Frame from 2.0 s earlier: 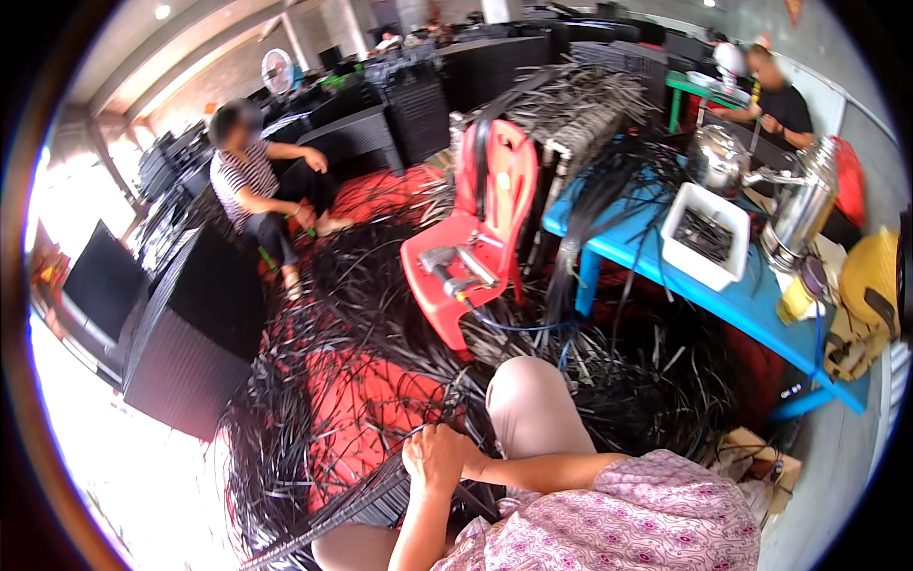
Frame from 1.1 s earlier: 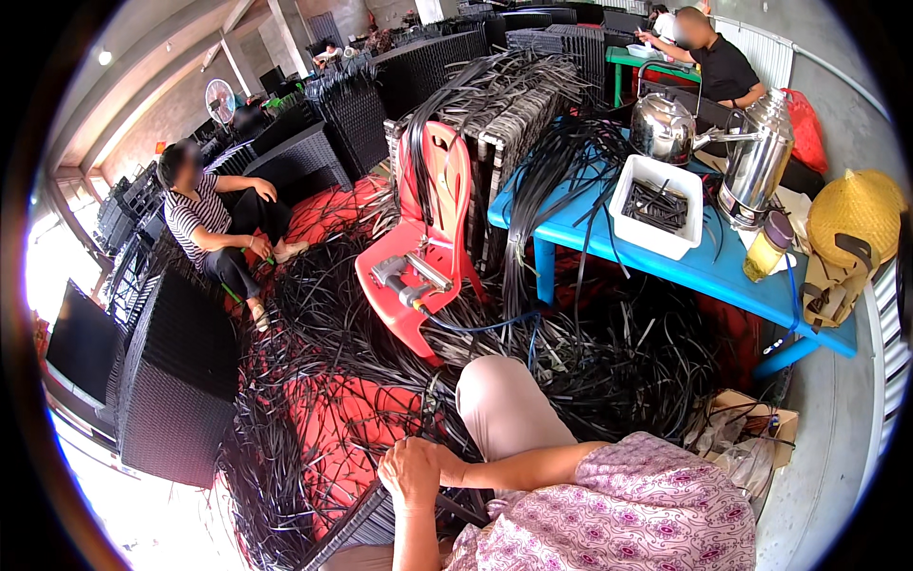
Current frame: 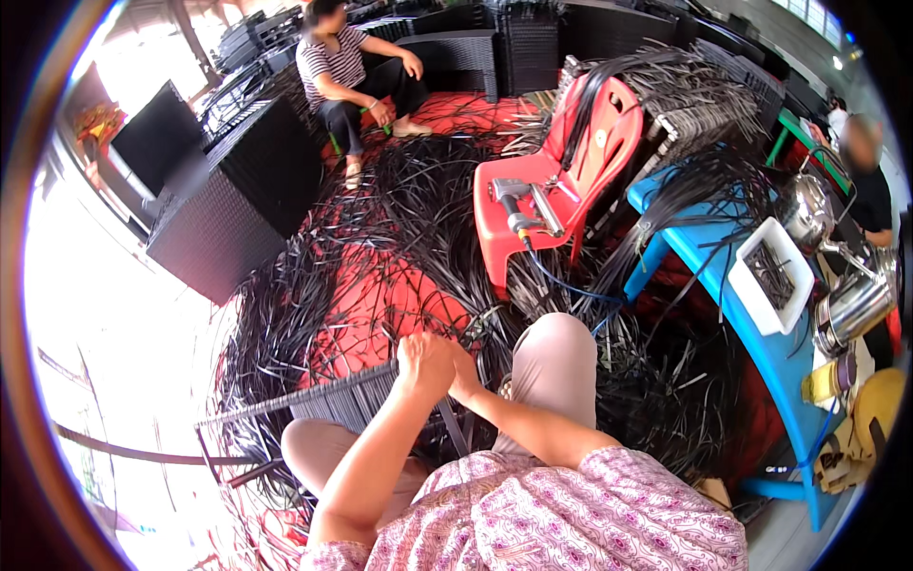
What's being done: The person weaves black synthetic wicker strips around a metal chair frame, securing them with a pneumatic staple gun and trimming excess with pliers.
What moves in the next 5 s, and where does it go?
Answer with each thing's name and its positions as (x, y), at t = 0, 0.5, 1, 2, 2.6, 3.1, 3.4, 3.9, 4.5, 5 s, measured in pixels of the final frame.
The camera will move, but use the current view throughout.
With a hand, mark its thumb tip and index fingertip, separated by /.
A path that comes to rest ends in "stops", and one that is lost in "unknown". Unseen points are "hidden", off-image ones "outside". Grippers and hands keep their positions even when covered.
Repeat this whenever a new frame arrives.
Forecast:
black metal wicker chair frame: (342, 407) (337, 407) (335, 404) (320, 420) (303, 422) (302, 421) (302, 418) (293, 399) (336, 359) (316, 367)
left hand: (445, 358)/(437, 354) (444, 354)/(438, 344) (407, 350)/(402, 344) (248, 384)/(252, 361) (217, 388)/(207, 363) (220, 389)/(206, 366) (215, 383)/(208, 360) (202, 330)/(206, 310) (348, 274)/(351, 258) (417, 272)/(416, 263)
right hand: (431, 360)/(432, 346) (433, 354)/(434, 341) (407, 351)/(410, 336) (420, 375)/(395, 374) (429, 373)/(417, 366) (423, 367)/(419, 363) (426, 369)/(422, 365) (429, 406)/(424, 405) (438, 401)/(438, 409) (425, 405)/(427, 417)

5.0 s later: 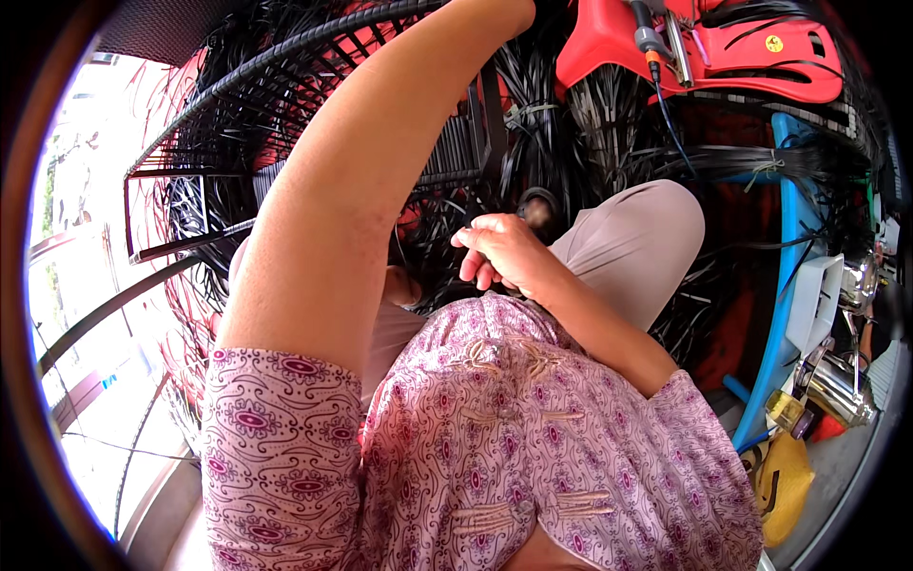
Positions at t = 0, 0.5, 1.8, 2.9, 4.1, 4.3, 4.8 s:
black metal wicker chair frame: (292, 143) (302, 139) (382, 177) (367, 193) (304, 209) (301, 206) (304, 197)
black wicker strip: hidden (562, 246) hidden hidden (512, 208) (510, 186) (507, 173)
left hand: (497, 31)/(496, 19) (517, 14)/(514, 2) (470, 189)/(475, 173) (453, 196)/(448, 197) (519, 234)/(501, 210) (519, 233)/(496, 212) (521, 238)/(484, 225)
right hand: (462, 232)/(456, 247) (494, 180)/(494, 206) (479, 164)/(471, 195) (477, 222)/(492, 234) (515, 249)/(518, 242) (515, 219)/(517, 210) (504, 185)/(515, 180)

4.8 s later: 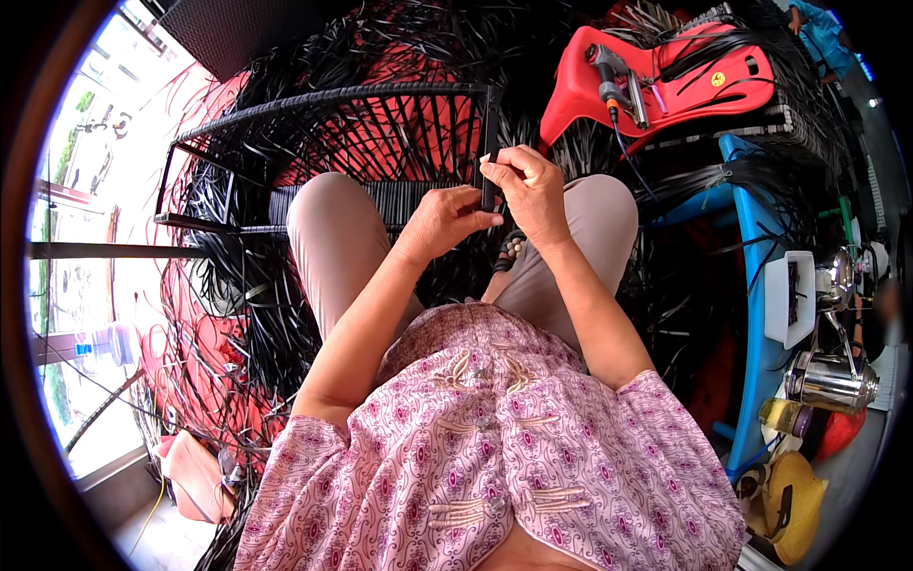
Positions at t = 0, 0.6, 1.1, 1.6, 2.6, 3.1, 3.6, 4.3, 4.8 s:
black metal wicker chair frame: (340, 160) (352, 167) (374, 156) (387, 140) (334, 151) (346, 143) (358, 132) (367, 97) (356, 90)
black wicker strip: (489, 164) (489, 162) hidden hidden hidden hidden (483, 167) (438, 212) (427, 212)
left hand: (498, 221)/(470, 214) (493, 195)/(498, 201) (468, 197)/(472, 187) (464, 179)/(471, 177) (475, 180)/(474, 176) (473, 173)/(468, 177) (472, 97)/(478, 100) (336, 16)/(349, 20) (282, 33)/(302, 33)
right hand: (486, 167)/(494, 165) (487, 160)/(494, 155) (472, 165)/(480, 162) (467, 157)/(473, 152) (472, 156)/(479, 151) (474, 153)/(480, 146) (513, 183)/(508, 186) (480, 202)/(475, 213) (457, 209)/(445, 220)

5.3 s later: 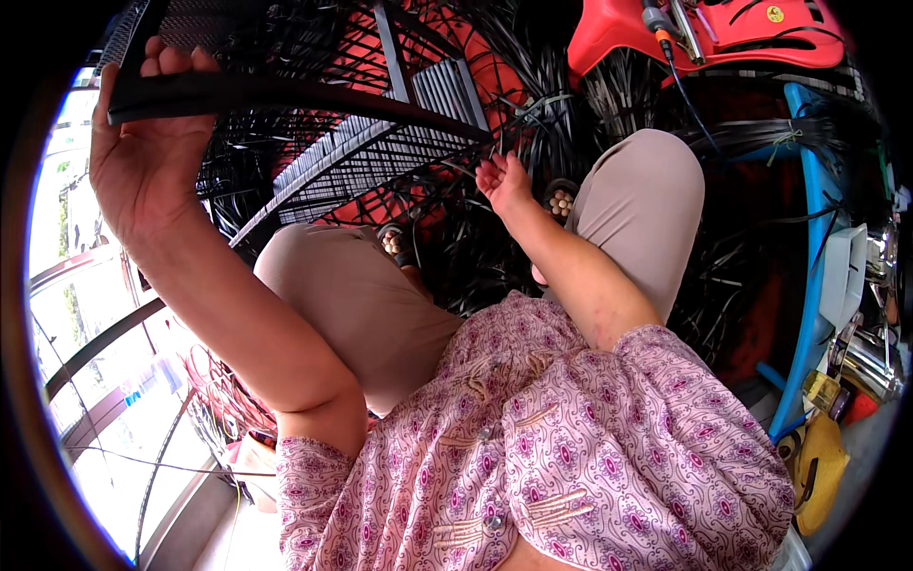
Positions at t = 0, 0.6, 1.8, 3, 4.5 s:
black metal wicker chair frame: (314, 136) (296, 147) (337, 187) (353, 188) (323, 197)
black wicker strip: (342, 103) (351, 100) (548, 165) (548, 185) (538, 182)
left hand: (109, 89)/(153, 43) (155, 70)/(206, 29) (553, 197)/(552, 201) (521, 198)/(550, 178) (539, 197)/(569, 215)
right hand: (509, 152)/(493, 157) (503, 138)/(497, 146) (543, 143)/(563, 148) (529, 150)/(527, 123) (546, 174)/(544, 123)

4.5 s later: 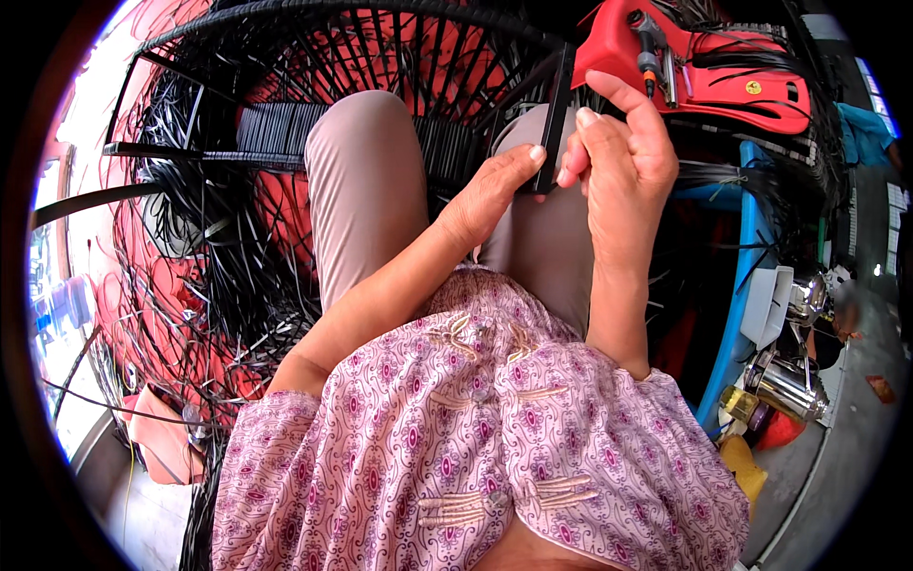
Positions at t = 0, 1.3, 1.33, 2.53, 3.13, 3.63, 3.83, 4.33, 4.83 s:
black metal wicker chair frame: (342, 93) (342, 72) (341, 72) (390, 41) (426, 36) (417, 49) (400, 62) (366, 72) (357, 72)
grey pneumatic staple gun: (653, 53) (653, 53) (653, 53) (653, 53) (652, 59) (723, 72) (756, 141) (681, 217) (658, 194)
black wicker strip: (553, 128) (541, 133) (542, 134) (537, 127) (530, 138) (547, 111) (551, 106) (560, 108) (568, 104)
left hand: (540, 149)/(556, 173) (542, 162)/(538, 172) (543, 161)/(538, 173) (535, 145)/(532, 158) (535, 164)/(532, 164) (551, 135)/(543, 141) (553, 126)/(546, 137) (559, 118)/(556, 133) (572, 118)/(568, 132)
right hand: (584, 107)/(585, 79) (553, 88)/(548, 65) (553, 88)/(547, 67) (662, 90)/(673, 80) (628, 47)/(651, 52) (723, 49)/(727, 46) (761, 139)/(756, 143) (685, 253)/(681, 249) (668, 222)/(649, 203)

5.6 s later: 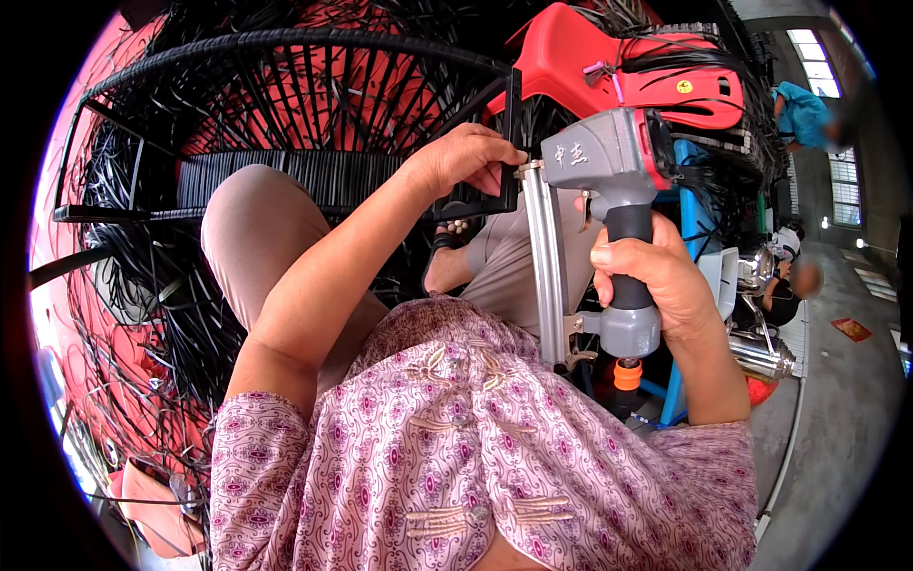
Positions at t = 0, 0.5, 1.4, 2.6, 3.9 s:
black metal wicker chair frame: (292, 126) (294, 127) (314, 96) (340, 73) (329, 82)
grey pneumatic staple gun: (602, 221) (596, 220) (614, 92) (581, 50) (581, 50)
black wicker strip: (512, 136) (512, 133) (496, 153) (475, 162) (485, 147)
left hand: (515, 153)/(517, 169) (516, 152)/(515, 169) (509, 195)/(502, 189) (499, 213)/(495, 207) (503, 189)/(498, 180)
right hand: (602, 253)/(581, 211) (583, 253)/(572, 222) (607, 93)/(617, 74) (595, 81)/(595, 82) (609, 86)/(606, 90)

